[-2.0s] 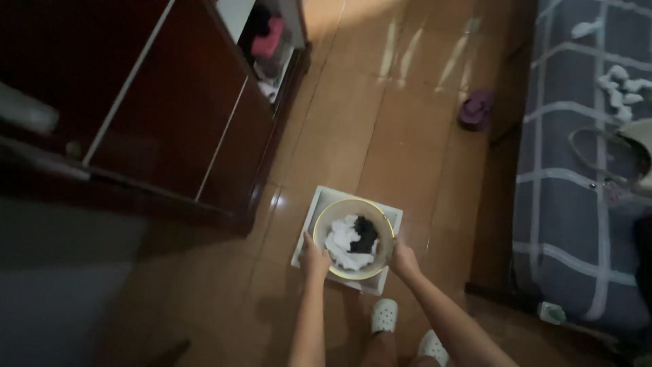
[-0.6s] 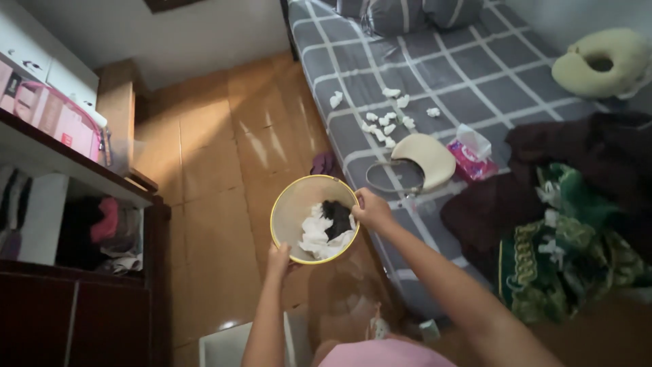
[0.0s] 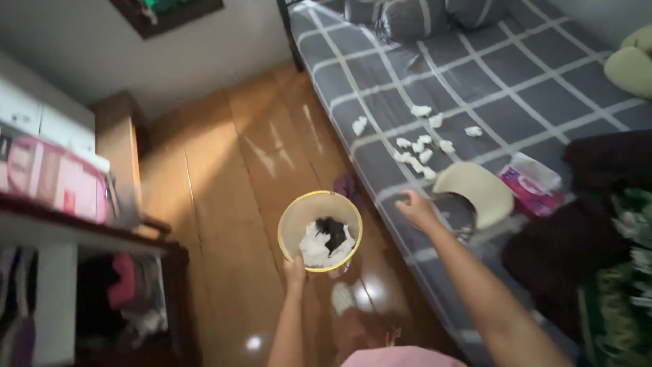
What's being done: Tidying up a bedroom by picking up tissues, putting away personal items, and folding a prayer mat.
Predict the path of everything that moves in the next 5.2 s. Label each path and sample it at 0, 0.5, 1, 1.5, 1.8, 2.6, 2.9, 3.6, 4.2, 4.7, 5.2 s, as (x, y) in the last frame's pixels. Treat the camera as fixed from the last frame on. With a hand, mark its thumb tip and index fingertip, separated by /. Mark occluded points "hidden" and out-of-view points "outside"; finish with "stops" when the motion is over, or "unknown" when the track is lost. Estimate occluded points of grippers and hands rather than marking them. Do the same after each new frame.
yellow-rimmed waste bin: (320, 231) (303, 196) (321, 181) (340, 160) (347, 168) (359, 144) (357, 138) (363, 143) (373, 146) (364, 142) (354, 140)
crumpled white tissue: (360, 125) (360, 125) (360, 125) (360, 125) (442, 123) hidden hidden hidden hidden hidden hidden
crumpled white tissue: (446, 146) (446, 146) (446, 146) (446, 146) (446, 146) (446, 146) (446, 146) (480, 150) (494, 50) hidden hidden
crumpled white tissue: (429, 173) (429, 173) (429, 173) (429, 173) (429, 173) (429, 173) (429, 173) (429, 173) (429, 173) (429, 173) (440, 195)
left hand: (298, 245)/(294, 236) (285, 218)/(282, 216) (303, 197)/(296, 185) (323, 177)/(317, 172) (328, 182)/(325, 184) (334, 153)/(331, 138) (336, 150)/(332, 138) (341, 152)/(338, 141) (352, 155)/(347, 142) (343, 154)/(339, 140) (335, 153)/(327, 141)
right hand: (395, 202)/(400, 191) (417, 184)/(427, 173) (407, 173)/(413, 159) (412, 171)/(416, 154) (424, 177)/(435, 162) (441, 188)/(450, 179) (437, 198)/(447, 188) (442, 197)/(450, 194) (449, 162)/(439, 155) (453, 187)/(445, 184) (414, 231)/(415, 229)

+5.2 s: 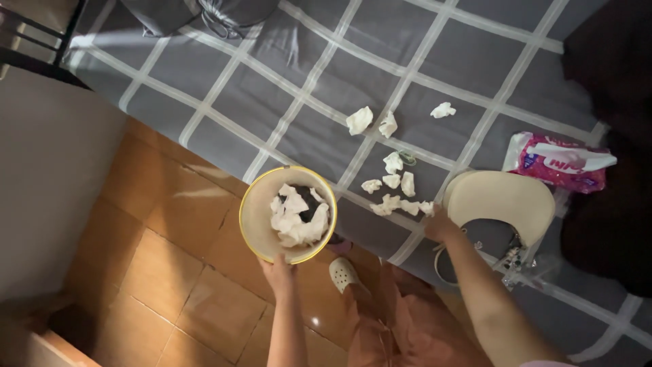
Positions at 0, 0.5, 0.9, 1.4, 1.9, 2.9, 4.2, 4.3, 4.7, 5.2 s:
yellow-rimmed waste bin: (288, 215) (297, 218) (304, 222) (300, 219) (308, 221) (304, 223) (302, 224) (302, 224) (303, 221) (300, 218)
crumpled white tissue: (427, 208) (379, 187) hidden hidden hidden hidden hidden hidden hidden hidden
crumpled white tissue: (411, 207) (411, 207) (411, 207) (411, 207) (415, 220) hidden hidden hidden hidden hidden
crumpled white tissue: (407, 183) (407, 183) (407, 183) (407, 183) (407, 183) hidden (356, 167) (320, 190) hidden hidden
left hand: (282, 252)/(263, 242) (287, 253)/(269, 239) (292, 253)/(268, 239) (290, 253)/(267, 239) (295, 253)/(272, 241) (291, 254)/(266, 240) (290, 258)/(269, 242) (291, 257)/(268, 242) (292, 252)/(270, 239) (290, 252)/(268, 238)
right hand: (426, 228)/(426, 221) (399, 199)/(403, 178) (352, 227)/(344, 218) (419, 212)/(415, 204) (422, 232)/(412, 216) (378, 188)/(372, 185) (376, 189)/(369, 176) (349, 208)/(339, 203) (397, 196)/(392, 188) (410, 230)/(401, 213)

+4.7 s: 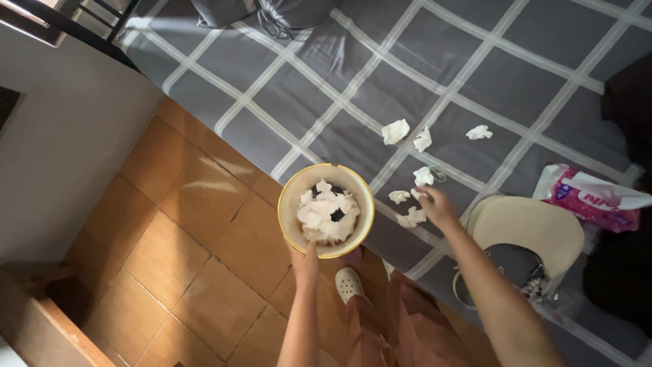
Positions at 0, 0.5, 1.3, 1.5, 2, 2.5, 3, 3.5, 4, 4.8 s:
crumpled white tissue: (417, 215) (417, 215) (422, 208) (394, 186) hidden hidden hidden hidden hidden hidden
crumpled white tissue: (405, 221) (405, 221) (405, 221) (405, 221) (405, 221) (401, 211) (351, 183) hidden hidden hidden
crumpled white tissue: (399, 196) (399, 196) (399, 196) (399, 196) (399, 196) (399, 196) (399, 196) (399, 196) (395, 183) hidden
right hand: (418, 197)/(414, 188) (425, 232)/(418, 215) (420, 221)/(417, 205) (402, 211)/(397, 195) (396, 197)/(388, 187) (407, 226)/(401, 215) (363, 214)/(355, 194) (410, 184)/(405, 174) (406, 201)/(402, 183) (393, 192)/(386, 182)

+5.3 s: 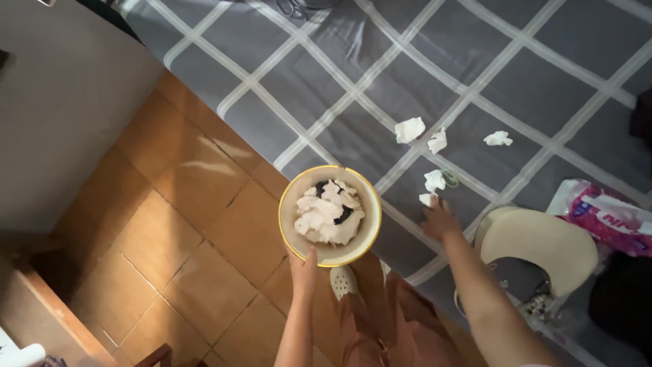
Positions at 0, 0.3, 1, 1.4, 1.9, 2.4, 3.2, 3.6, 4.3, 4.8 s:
crumpled white tissue: (437, 142) (437, 142) (437, 142) (437, 142) (437, 142) (437, 142) (403, 157) hidden hidden hidden
large crumpled white tissue: (410, 129) (410, 129) (410, 129) (410, 129) (410, 129) (410, 129) (410, 129) (403, 159) (369, 157) hidden
crumpled white tissue: (497, 139) (497, 139) (497, 139) (497, 139) (497, 139) (497, 139) (497, 139) (497, 139) (497, 139) (480, 169)
right hand: (421, 224)/(422, 208) (419, 210)/(423, 194) (428, 195)/(426, 178) (432, 203)/(435, 178) (382, 216)/(371, 188) (430, 185)/(429, 166) (430, 157)/(419, 149) (407, 161)/(405, 147) (390, 191)/(383, 168) (472, 171)/(482, 158)

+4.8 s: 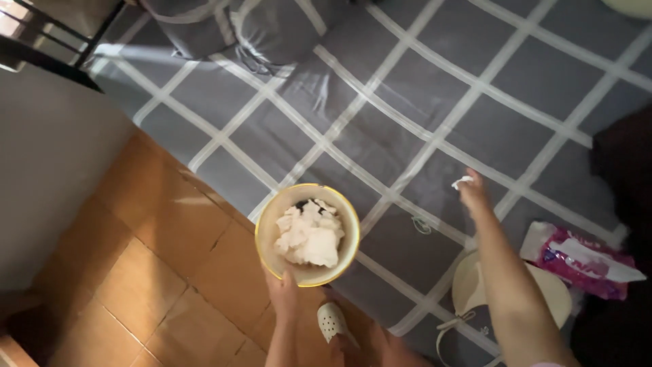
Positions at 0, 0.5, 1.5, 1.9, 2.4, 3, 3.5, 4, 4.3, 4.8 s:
yellow-rimmed waste bin: (308, 234) (301, 250) (345, 296) (400, 321) outside outside outside outside outside outside
crumpled white tissue: (461, 182) (471, 192) hidden hidden hidden hidden hidden hidden hidden hidden
clear plastic wrapper: hidden hidden hidden hidden hidden hidden (491, 360) (491, 360) (498, 350) outside
left hand: (288, 267)/(268, 251) (281, 283)/(270, 273) outside/(302, 337) outside/(369, 358) outside outside outside outside outside outside
right hand: (457, 180)/(466, 166) (461, 212)/(463, 196) (402, 342)/(408, 308) outside outside outside outside outside outside outside

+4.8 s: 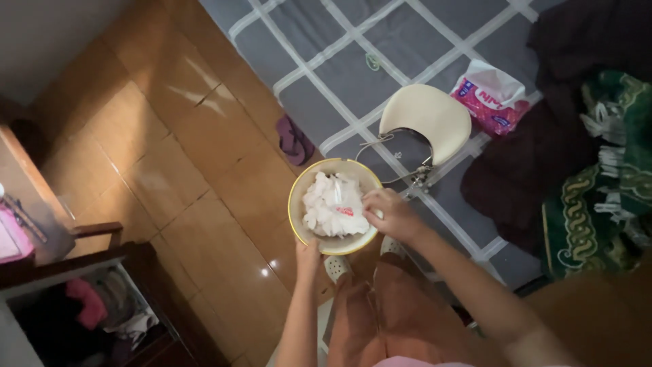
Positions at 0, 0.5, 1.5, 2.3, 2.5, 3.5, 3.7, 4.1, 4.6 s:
yellow-rimmed waste bin: (335, 207) (324, 228) (276, 360) outside (290, 364) (290, 364) (290, 364) hidden hidden
clear plastic wrapper: (347, 204) (342, 232) (288, 351) hidden hidden hidden hidden hidden hidden
left hand: (317, 240)/(308, 222) (297, 276)/(303, 274) outside outside (269, 345)/(246, 338) (395, 203)/(391, 193) (394, 191)/(391, 182) (400, 198)/(397, 191) (401, 190)/(398, 184)
right hand: (365, 214)/(366, 209) (343, 227)/(341, 213) outside/(244, 355) (288, 316)/(284, 303) (336, 273)/(334, 266) (483, 155)/(478, 152) (467, 142)/(464, 137) (438, 147)/(436, 138) (397, 140)/(394, 123)

